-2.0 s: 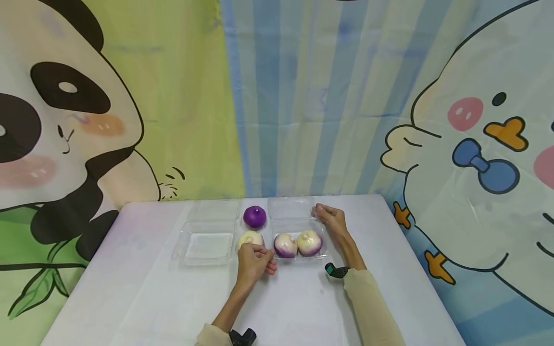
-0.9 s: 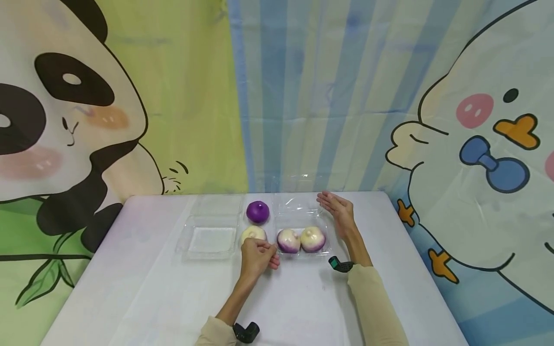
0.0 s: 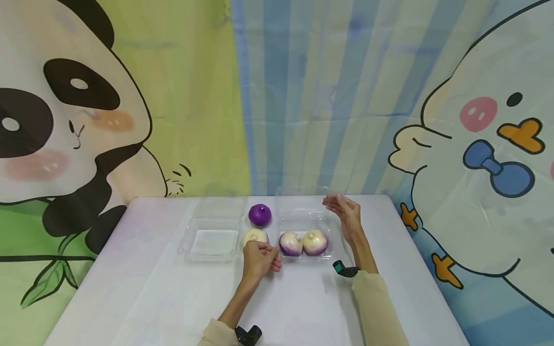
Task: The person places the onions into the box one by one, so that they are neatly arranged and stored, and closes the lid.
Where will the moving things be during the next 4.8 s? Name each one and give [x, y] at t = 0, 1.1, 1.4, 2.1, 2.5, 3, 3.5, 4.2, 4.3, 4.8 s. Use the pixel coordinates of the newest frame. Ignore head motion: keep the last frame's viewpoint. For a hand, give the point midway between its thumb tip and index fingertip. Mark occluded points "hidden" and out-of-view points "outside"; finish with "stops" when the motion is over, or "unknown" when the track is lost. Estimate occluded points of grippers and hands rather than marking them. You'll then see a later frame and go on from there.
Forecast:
right hand: [331, 197] [322, 209] [319, 213] [317, 217] [317, 217] [328, 218] [327, 241] [327, 249] stops

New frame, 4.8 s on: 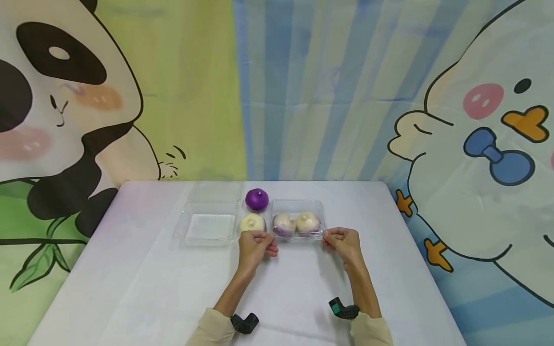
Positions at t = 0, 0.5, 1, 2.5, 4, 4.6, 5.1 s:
clear plastic clamshell box: [297, 220] [298, 219] [299, 202] stops
left hand: [271, 237] [273, 234] [276, 226] [174, 224] [179, 225] stops
right hand: [322, 235] [324, 233] [326, 220] [340, 217] [257, 225] [251, 226] [252, 225]

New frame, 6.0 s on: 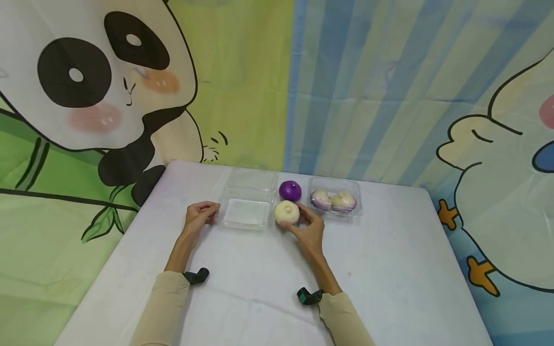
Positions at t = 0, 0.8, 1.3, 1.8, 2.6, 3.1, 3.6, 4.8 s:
white onion: [287, 213] [281, 210] [275, 210] [268, 209] [257, 206] [243, 203] [239, 209] [236, 211]
right hand: [287, 214] [282, 210] [274, 209] [269, 208] [256, 205] [241, 203] [239, 208] [232, 214]

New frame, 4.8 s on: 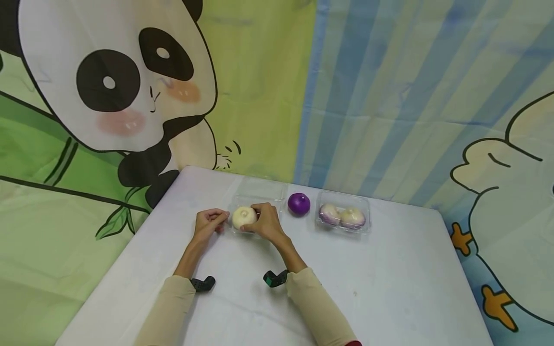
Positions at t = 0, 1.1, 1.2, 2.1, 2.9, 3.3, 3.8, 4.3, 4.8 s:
right hand: [241, 221] [240, 224] [240, 223] [243, 219] [267, 205] [290, 196] [294, 199] [294, 201] [294, 205]

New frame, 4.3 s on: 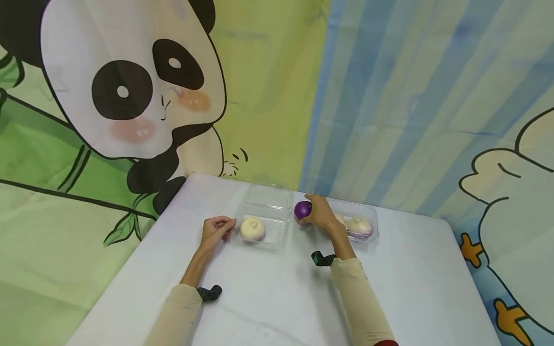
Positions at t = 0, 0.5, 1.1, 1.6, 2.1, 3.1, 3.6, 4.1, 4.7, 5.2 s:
purple onion: [304, 211] [304, 211] [302, 211] [302, 209] [303, 207] [299, 210] [291, 216] [285, 220] [280, 221] [277, 223]
right hand: [301, 209] [301, 212] [300, 212] [299, 211] [300, 208] [294, 210] [286, 218] [279, 222] [275, 222] [271, 224]

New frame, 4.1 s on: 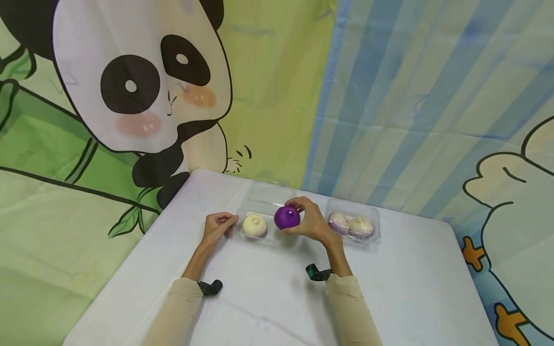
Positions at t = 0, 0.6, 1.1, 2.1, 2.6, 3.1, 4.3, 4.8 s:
purple onion: [287, 218] [283, 219] [279, 220] [274, 223] [272, 228] stops
right hand: [282, 220] [278, 220] [274, 222] [268, 227] [267, 231] [268, 230] [265, 223] [280, 197]

